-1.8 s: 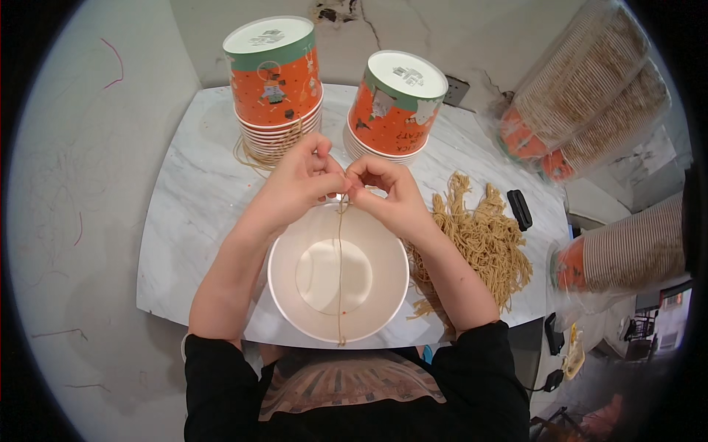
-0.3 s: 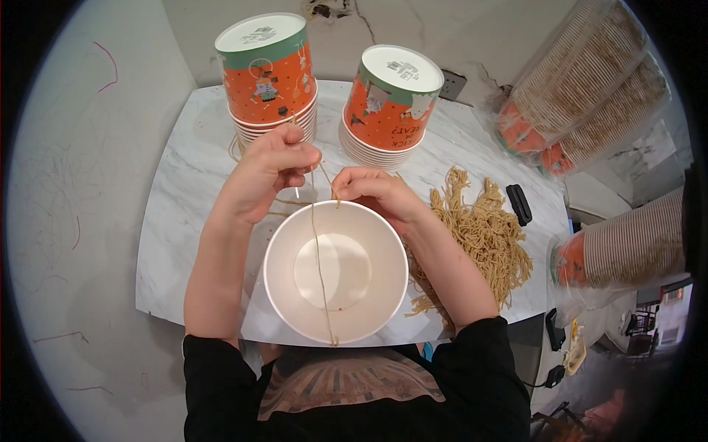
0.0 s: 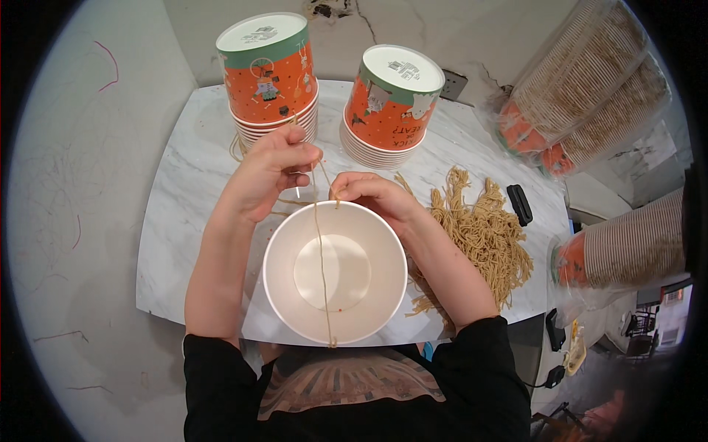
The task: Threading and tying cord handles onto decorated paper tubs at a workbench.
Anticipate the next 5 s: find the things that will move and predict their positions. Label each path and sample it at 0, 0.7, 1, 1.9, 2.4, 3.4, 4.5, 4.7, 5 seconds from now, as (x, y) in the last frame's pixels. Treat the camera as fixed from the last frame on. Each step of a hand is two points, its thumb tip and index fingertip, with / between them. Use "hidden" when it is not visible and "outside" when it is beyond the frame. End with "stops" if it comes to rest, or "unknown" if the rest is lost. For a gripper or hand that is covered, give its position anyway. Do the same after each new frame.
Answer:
orange and green paper tub: (335, 273) (335, 273) (335, 273) (353, 272) (347, 147) (251, 16) (264, 65) stops
left hand: (317, 149)/(303, 144) (319, 150)/(310, 145) (322, 149)/(313, 146) (268, 306)/(315, 248) (249, 100)/(302, 81) (171, 89)/(190, 67) (189, 108)/(200, 116) (203, 107)/(212, 113) (206, 117)/(207, 117)
right hand: (340, 194)/(333, 196) (338, 195)/(332, 199) (341, 199)/(335, 197) (413, 224)/(406, 213) (404, 233)/(398, 141) (255, 34)/outside (382, 97)/(390, 79) (397, 102)/(404, 87) (406, 90)/(413, 77)

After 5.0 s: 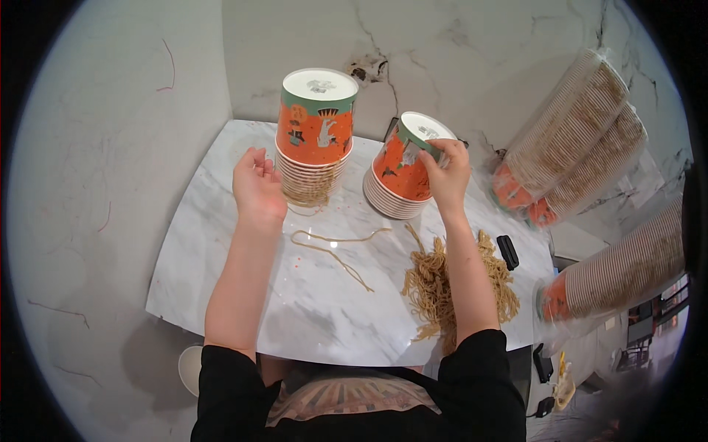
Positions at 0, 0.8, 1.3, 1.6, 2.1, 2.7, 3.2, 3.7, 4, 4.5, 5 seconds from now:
orange and green paper tub: (410, 158) (437, 121) (325, 183) (308, 228) (327, 229) (332, 219) stops
tan cord: (315, 243) (315, 243) (315, 243) (355, 270) (403, 241) (416, 256) (413, 280) (405, 256) (401, 270) (361, 290) (380, 287)
left hand: (259, 149)/(254, 149) (357, 168)/(365, 162) (270, 162)/(281, 162) (263, 213)/(273, 213) (295, 220)/(293, 211) (413, 274)/(405, 258) (367, 309)/(360, 307) (238, 301)/(233, 303) (251, 297)/(246, 300) (226, 291)/(225, 290) (316, 316)/(325, 311)
right hand: (423, 154)/(429, 143) (462, 151)/(476, 136) (382, 247)/(383, 240) (357, 281)/(362, 275) (430, 227)/(425, 233) (417, 247)/(416, 246) (505, 187)/(494, 188) (571, 196)/(566, 188) (580, 201)/(578, 191) (529, 196)/(527, 194) (460, 229)/(456, 222)

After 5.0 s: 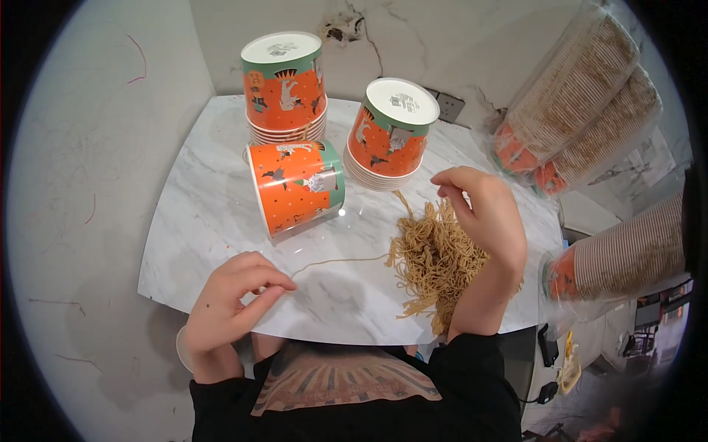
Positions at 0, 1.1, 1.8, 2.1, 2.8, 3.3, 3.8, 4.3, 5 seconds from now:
orange and green paper tub: (295, 187) (295, 187) (332, 207) (332, 210) (333, 214) (331, 215) (332, 220) (321, 228) (353, 228)
tan cord: (348, 260) (357, 254) hidden hidden (320, 231) (321, 236) (338, 232) (317, 249) (295, 240)
left hand: (278, 292)/(287, 286) (248, 181)/(236, 162) (330, 247)/(316, 209) (335, 253)/(319, 214) (312, 242)/(321, 221) (314, 243)/(320, 229) (299, 236)/(304, 233) (304, 245)/(300, 240) (273, 224)/(282, 220)
right hand: (443, 192)/(439, 184) (342, 219)/(340, 210) (332, 228)/(331, 214) (338, 232)/(336, 220) (339, 247)/(332, 230) (338, 251)/(328, 233) (363, 235)/(359, 222) (336, 244)/(332, 223) (322, 247)/(314, 238)

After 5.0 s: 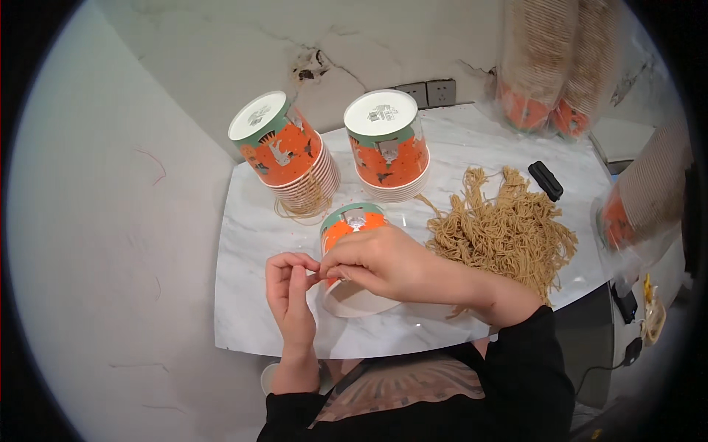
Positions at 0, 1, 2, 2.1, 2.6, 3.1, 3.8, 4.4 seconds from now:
orange and green paper tub: (357, 252) (372, 246) (354, 260) (356, 263) (358, 274) (362, 277) (355, 293) (376, 297)
tan cord: (316, 275) hidden (351, 304) (354, 309) (365, 308) (346, 308) (338, 308) (332, 295)
left hand: (296, 266)/(304, 261) (313, 301)/(290, 266) (356, 304)/(351, 298) (356, 312)/(352, 308) (359, 315)/(357, 309) (353, 303)/(355, 293) (333, 295)/(337, 292) (330, 289)/(326, 285)
right hand: (337, 275)/(329, 269) (361, 320)/(365, 315) (373, 300)/(371, 297) (371, 295)/(360, 286) (373, 300)/(359, 288) (356, 307)/(354, 298) (350, 315)/(349, 301) (340, 299)/(345, 292)

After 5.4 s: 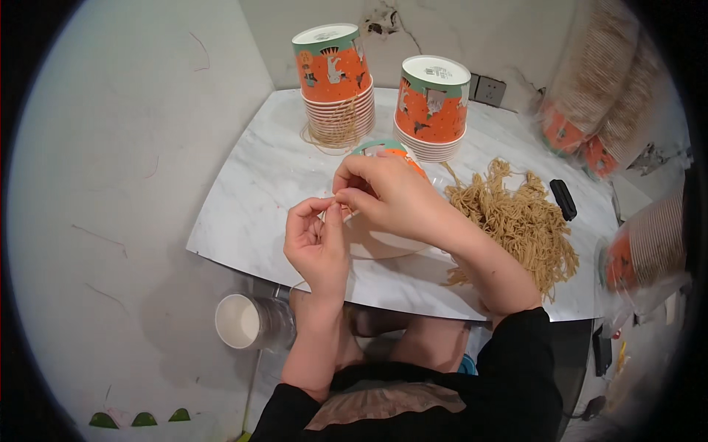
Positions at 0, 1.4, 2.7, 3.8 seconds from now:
orange and green paper tub: (387, 199) (394, 186) (393, 192) (400, 192)
tan cord: (335, 203) (350, 186) (350, 179) (354, 177)
left hand: (334, 205)/(326, 199) (343, 193)/(344, 191) (330, 180)/(336, 184) (332, 176)/(341, 182)
right hand: (347, 196)/(349, 187) (359, 186)/(364, 185) (362, 169)/(351, 162) (372, 165)/(364, 156)

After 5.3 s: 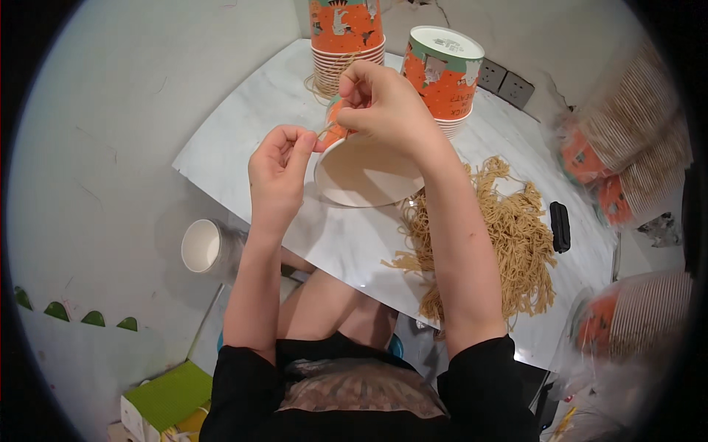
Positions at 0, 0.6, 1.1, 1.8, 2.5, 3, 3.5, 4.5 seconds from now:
orange and green paper tub: (367, 157) (359, 160) (359, 157) (342, 120) (324, 121) (345, 112) (352, 104) (343, 101)
tan cord: (326, 130) (302, 132) (304, 131) (266, 148) (280, 160) (296, 139) (248, 157) (251, 150)
left hand: (309, 133)/(314, 140) (292, 121)/(300, 127) (288, 130)/(290, 135) (259, 120)/(260, 114) (89, 239)/(113, 273) (221, 176)/(212, 151) (337, 120)/(333, 119) (329, 104)/(329, 105)
right hand: (344, 115)/(348, 102) (314, 130)/(323, 129) (323, 129)/(332, 130) (328, 138)/(337, 133) (331, 145)/(331, 138) (352, 132)/(352, 123) (359, 129)/(361, 122) (344, 126)/(350, 122)

